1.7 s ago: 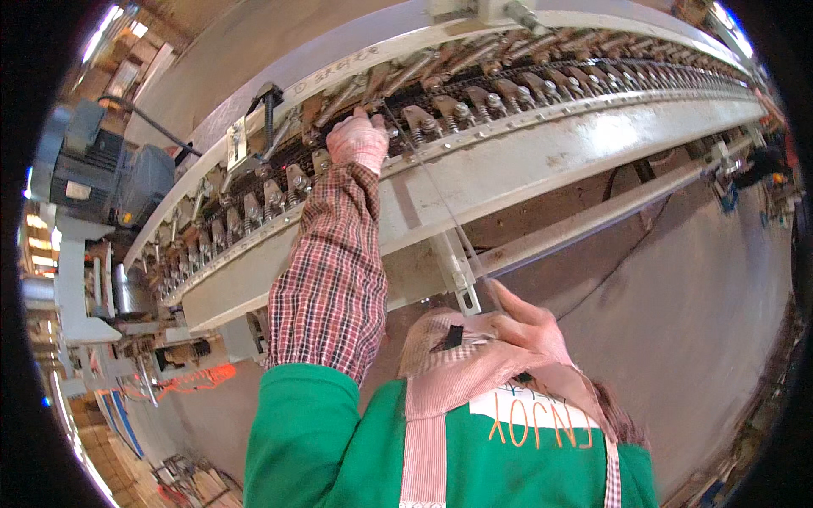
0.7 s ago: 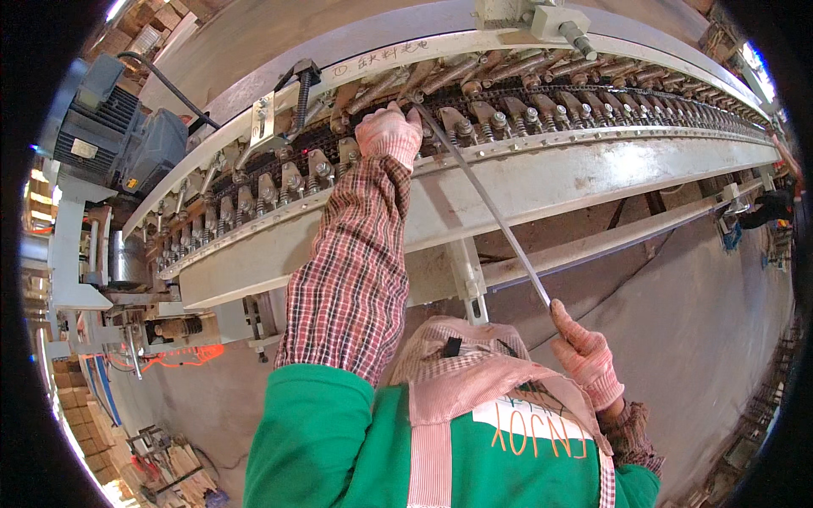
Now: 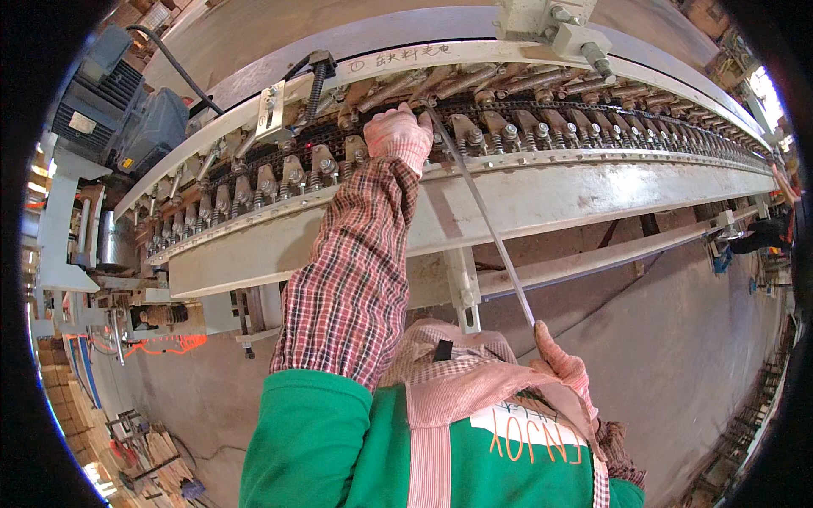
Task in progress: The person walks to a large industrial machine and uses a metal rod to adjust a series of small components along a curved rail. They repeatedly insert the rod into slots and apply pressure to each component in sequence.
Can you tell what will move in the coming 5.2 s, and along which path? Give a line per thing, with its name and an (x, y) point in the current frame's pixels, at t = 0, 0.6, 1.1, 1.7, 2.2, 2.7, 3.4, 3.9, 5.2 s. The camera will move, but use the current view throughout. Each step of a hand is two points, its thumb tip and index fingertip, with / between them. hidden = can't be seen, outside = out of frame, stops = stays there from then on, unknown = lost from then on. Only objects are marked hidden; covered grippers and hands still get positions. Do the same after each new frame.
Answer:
long flat metal rod: (490, 224) (491, 222) (480, 226) (481, 223) (494, 236) (484, 224) (484, 230) (516, 234) (543, 215)
left hand: (426, 118)/(401, 118) (424, 117)/(400, 118) (424, 118)/(400, 118) (424, 118)/(402, 118) (425, 117)/(398, 104) (427, 118)/(398, 106) (423, 116)/(397, 110) (424, 112)/(400, 110) (482, 110)/(458, 105)
right hand: (530, 363)/(537, 327) (537, 370)/(543, 336) (517, 357)/(520, 326) (518, 363)/(524, 324) (536, 368)/(535, 330) (519, 360)/(520, 327) (514, 364)/(517, 330) (539, 389)/(550, 357) (575, 335)/(573, 303)

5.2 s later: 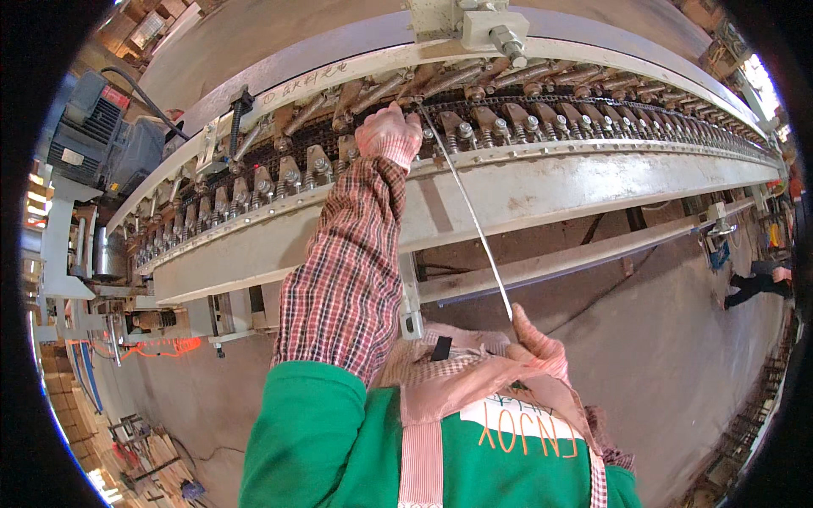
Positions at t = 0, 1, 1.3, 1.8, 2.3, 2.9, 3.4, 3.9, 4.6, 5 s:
long flat metal rod: (475, 220) (474, 214) (490, 212) (475, 210) (488, 212) (483, 219) (480, 217) (474, 211) (490, 210) (477, 200)
right hand: (512, 347)/(513, 313) (529, 317)/(526, 330) (540, 353)/(540, 313) (526, 315)/(512, 344) (530, 350)/(537, 316) (532, 330)/(538, 309) (533, 336)/(540, 312) (528, 335)/(536, 309) (531, 344)/(541, 316) (518, 327)/(525, 312)

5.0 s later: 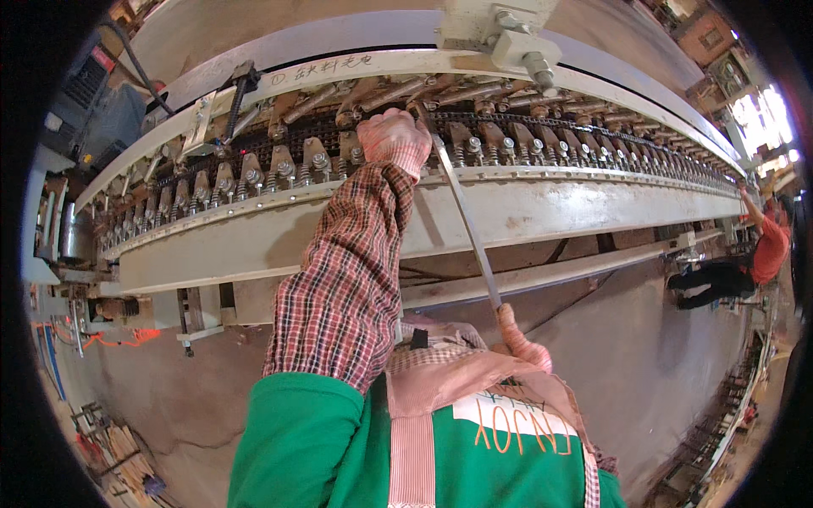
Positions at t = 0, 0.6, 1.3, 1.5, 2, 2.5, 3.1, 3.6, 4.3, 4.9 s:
long flat metal rod: (465, 213) (475, 227) (467, 251) (473, 246) (468, 235) (467, 234) (464, 226) (478, 229) stops
left hand: (418, 124)/(400, 130) (419, 122)/(397, 124) (410, 118)/(387, 120) (407, 121)/(390, 118) (412, 121)/(390, 110) (411, 120)/(392, 115) (416, 122)/(397, 112) (420, 121)/(392, 112) stops
right hand: (498, 339)/(503, 325) (508, 359)/(510, 323) (501, 363)/(496, 344) (509, 361)/(503, 352) (508, 354)/(505, 341) (504, 364)/(498, 352) (497, 347)/(493, 338) (510, 346)/(503, 338) (507, 331)/(498, 331) (511, 335)/(505, 332)

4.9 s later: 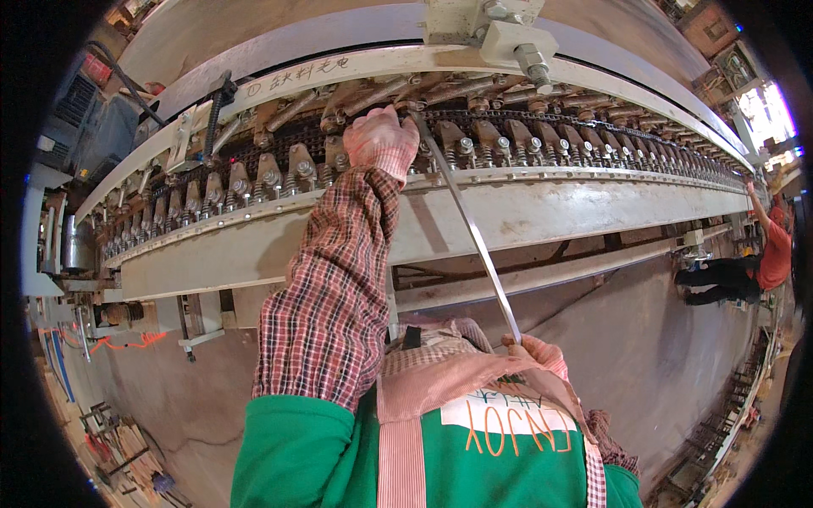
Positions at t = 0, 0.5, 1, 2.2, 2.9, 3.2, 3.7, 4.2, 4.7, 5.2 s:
long flat metal rod: (474, 230) (481, 226) (472, 228) (482, 240) (474, 236) (477, 235) (475, 234) (487, 251) (525, 249) (529, 234)
left hand: (411, 119)/(388, 113) (410, 115)/(388, 114) (407, 117)/(386, 114) (406, 113)/(386, 118) (407, 113)/(383, 114) (409, 116)/(384, 112) (406, 116)/(384, 108) (408, 116)/(382, 106) (449, 153)/(432, 127) (462, 121)/(440, 110)
right hand: (508, 341)/(503, 336) (516, 336)/(510, 338) (502, 329)/(497, 338) (512, 367)/(526, 347) (501, 351)/(510, 307) (508, 363)/(514, 322) (512, 360)/(517, 318) (508, 384)/(514, 338) (526, 358)/(516, 344) (561, 354)/(561, 323)

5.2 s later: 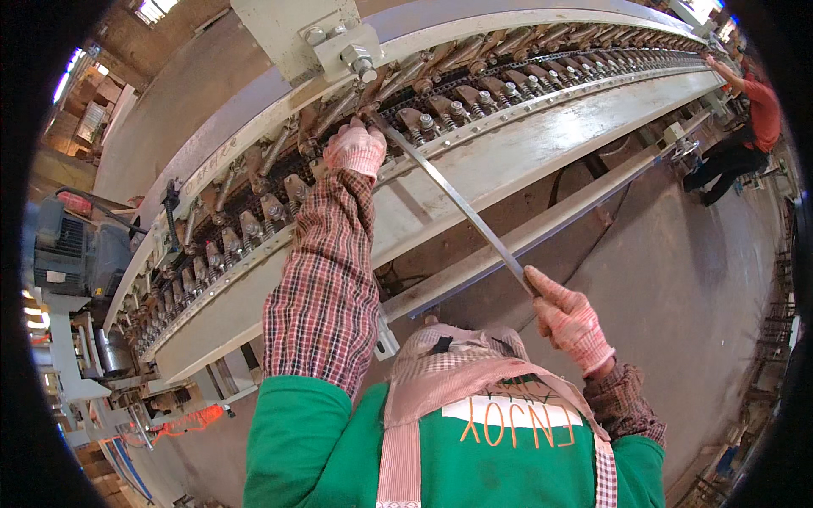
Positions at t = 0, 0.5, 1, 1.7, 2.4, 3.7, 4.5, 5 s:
long flat metal rod: (460, 203) (469, 194) (453, 207) (445, 215) (425, 227) (469, 214) (468, 199) (461, 207)
right hand: (537, 304)/(530, 273) (551, 295)/(543, 266) (525, 312)/(519, 280) (502, 336)/(502, 308) (460, 338)/(460, 308) (536, 314)/(528, 285) (547, 286)/(537, 265) (532, 289)/(521, 265)

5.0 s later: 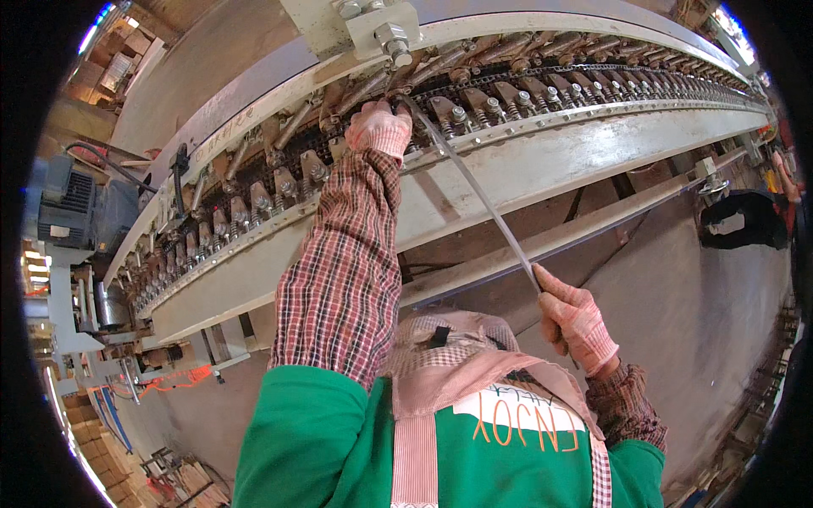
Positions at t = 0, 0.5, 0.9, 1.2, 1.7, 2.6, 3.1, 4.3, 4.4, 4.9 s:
long flat metal rod: (488, 206) (488, 187) (488, 197) (477, 207) (475, 199) (467, 191) (468, 193) (472, 197) (465, 196) (473, 198)
right hand: (543, 292)/(535, 268) (551, 287)/(545, 260) (545, 312)/(539, 281) (532, 315)/(522, 281) (544, 305)/(525, 274) (533, 293)/(522, 264) (529, 300)/(525, 269) (533, 298)/(524, 272) (527, 293)/(514, 269) (526, 297)/(524, 267)

